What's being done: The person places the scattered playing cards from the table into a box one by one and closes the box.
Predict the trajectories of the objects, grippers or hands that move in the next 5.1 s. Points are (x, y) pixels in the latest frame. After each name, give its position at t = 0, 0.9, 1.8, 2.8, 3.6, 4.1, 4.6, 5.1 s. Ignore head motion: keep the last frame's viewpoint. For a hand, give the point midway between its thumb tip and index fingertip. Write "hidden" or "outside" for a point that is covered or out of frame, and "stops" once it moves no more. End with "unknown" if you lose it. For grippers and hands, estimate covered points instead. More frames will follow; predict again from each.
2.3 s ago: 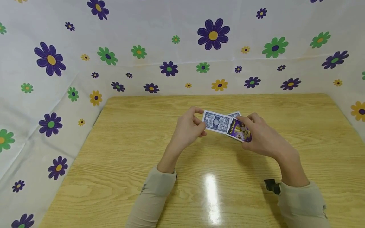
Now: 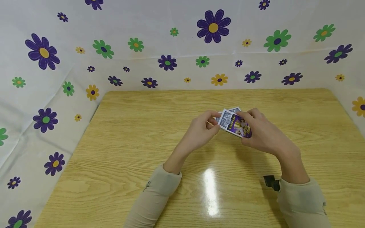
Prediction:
purple playing card box: (240, 126) (238, 126) (238, 127) (250, 121) (264, 114) (263, 116) (256, 118) (253, 119)
blue-backed playing card: (218, 117) (218, 117) (218, 117) (218, 117) (236, 119) (229, 118) (216, 122) (213, 123)
left hand: (212, 121) (215, 124) (216, 126) (208, 115) (233, 111) (219, 114) (205, 114) (201, 118)
right hand: (230, 126) (230, 125) (229, 127) (241, 121) (255, 114) (252, 115) (246, 117) (244, 118)

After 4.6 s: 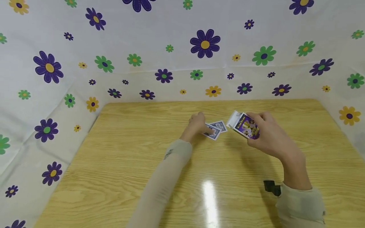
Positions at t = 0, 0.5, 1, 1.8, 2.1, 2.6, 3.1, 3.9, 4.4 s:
purple playing card box: (247, 127) (245, 128) (243, 129) (237, 132) (233, 133) stops
blue-backed playing card: (209, 131) (207, 132) (204, 129) (208, 124) (206, 123) (204, 123) (206, 124) stops
left hand: (201, 124) (197, 128) (193, 122) (193, 121) (191, 119) (190, 119) (191, 119) stops
right hand: (238, 126) (236, 127) (235, 129) (228, 131) (225, 132) (224, 133) stops

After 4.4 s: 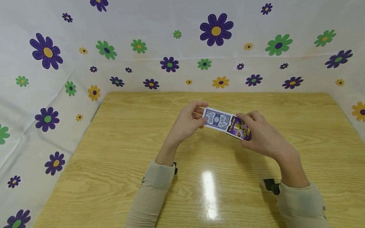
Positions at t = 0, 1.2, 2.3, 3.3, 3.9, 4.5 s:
purple playing card box: (240, 128) (241, 128) (241, 130) (240, 128) (246, 127) (249, 123)
blue-backed playing card: (217, 120) (228, 122) (231, 124) hidden hidden hidden
left hand: (200, 112) (209, 115) (218, 121) (219, 120) (210, 114) (213, 116)
right hand: (230, 127) (231, 127) (232, 129) (231, 127) (235, 126) (239, 123)

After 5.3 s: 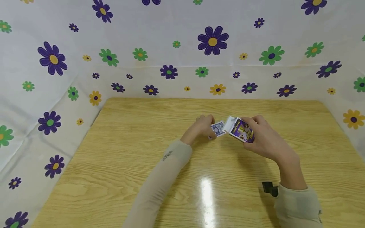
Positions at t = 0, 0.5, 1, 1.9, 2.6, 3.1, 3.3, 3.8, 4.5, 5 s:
purple playing card box: (242, 130) (242, 131) (241, 130) (239, 133) (237, 133) stops
blue-backed playing card: (216, 129) (213, 132) (203, 139) (210, 124) (211, 123) (213, 125) (213, 125) (213, 126) (214, 126) (217, 127)
left hand: (207, 129) (201, 127) (196, 122) (195, 123) (195, 120) (196, 121) (197, 121) (196, 121) (198, 119) (202, 120)
right hand: (234, 130) (233, 130) (232, 130) (230, 131) (228, 132) stops

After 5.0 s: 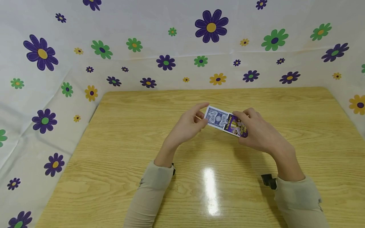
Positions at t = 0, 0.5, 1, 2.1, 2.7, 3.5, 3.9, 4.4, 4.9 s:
purple playing card box: (237, 125) (237, 125) (236, 126) (236, 126) (236, 126) (236, 125) (237, 121) (238, 118) (236, 117)
left hand: (202, 112) (204, 113) (206, 115) (211, 119) (214, 124) (216, 127) (214, 121) stops
right hand: (228, 125) (228, 125) (227, 126) (228, 126) (229, 126) (229, 125) (227, 119) stops

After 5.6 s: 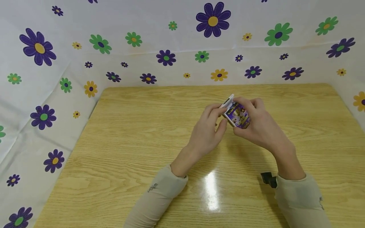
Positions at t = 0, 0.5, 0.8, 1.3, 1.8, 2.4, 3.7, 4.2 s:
purple playing card box: (237, 115) (231, 119) (231, 118) (230, 118) (228, 118) (228, 118) (231, 116) (225, 119)
left hand: (217, 115) (208, 114) (211, 110) (209, 108) (206, 110) (208, 111) (213, 112) (210, 112)
right hand: (226, 114) (220, 117) (220, 117) (219, 116) (217, 117) (217, 117) (219, 115) (215, 115)

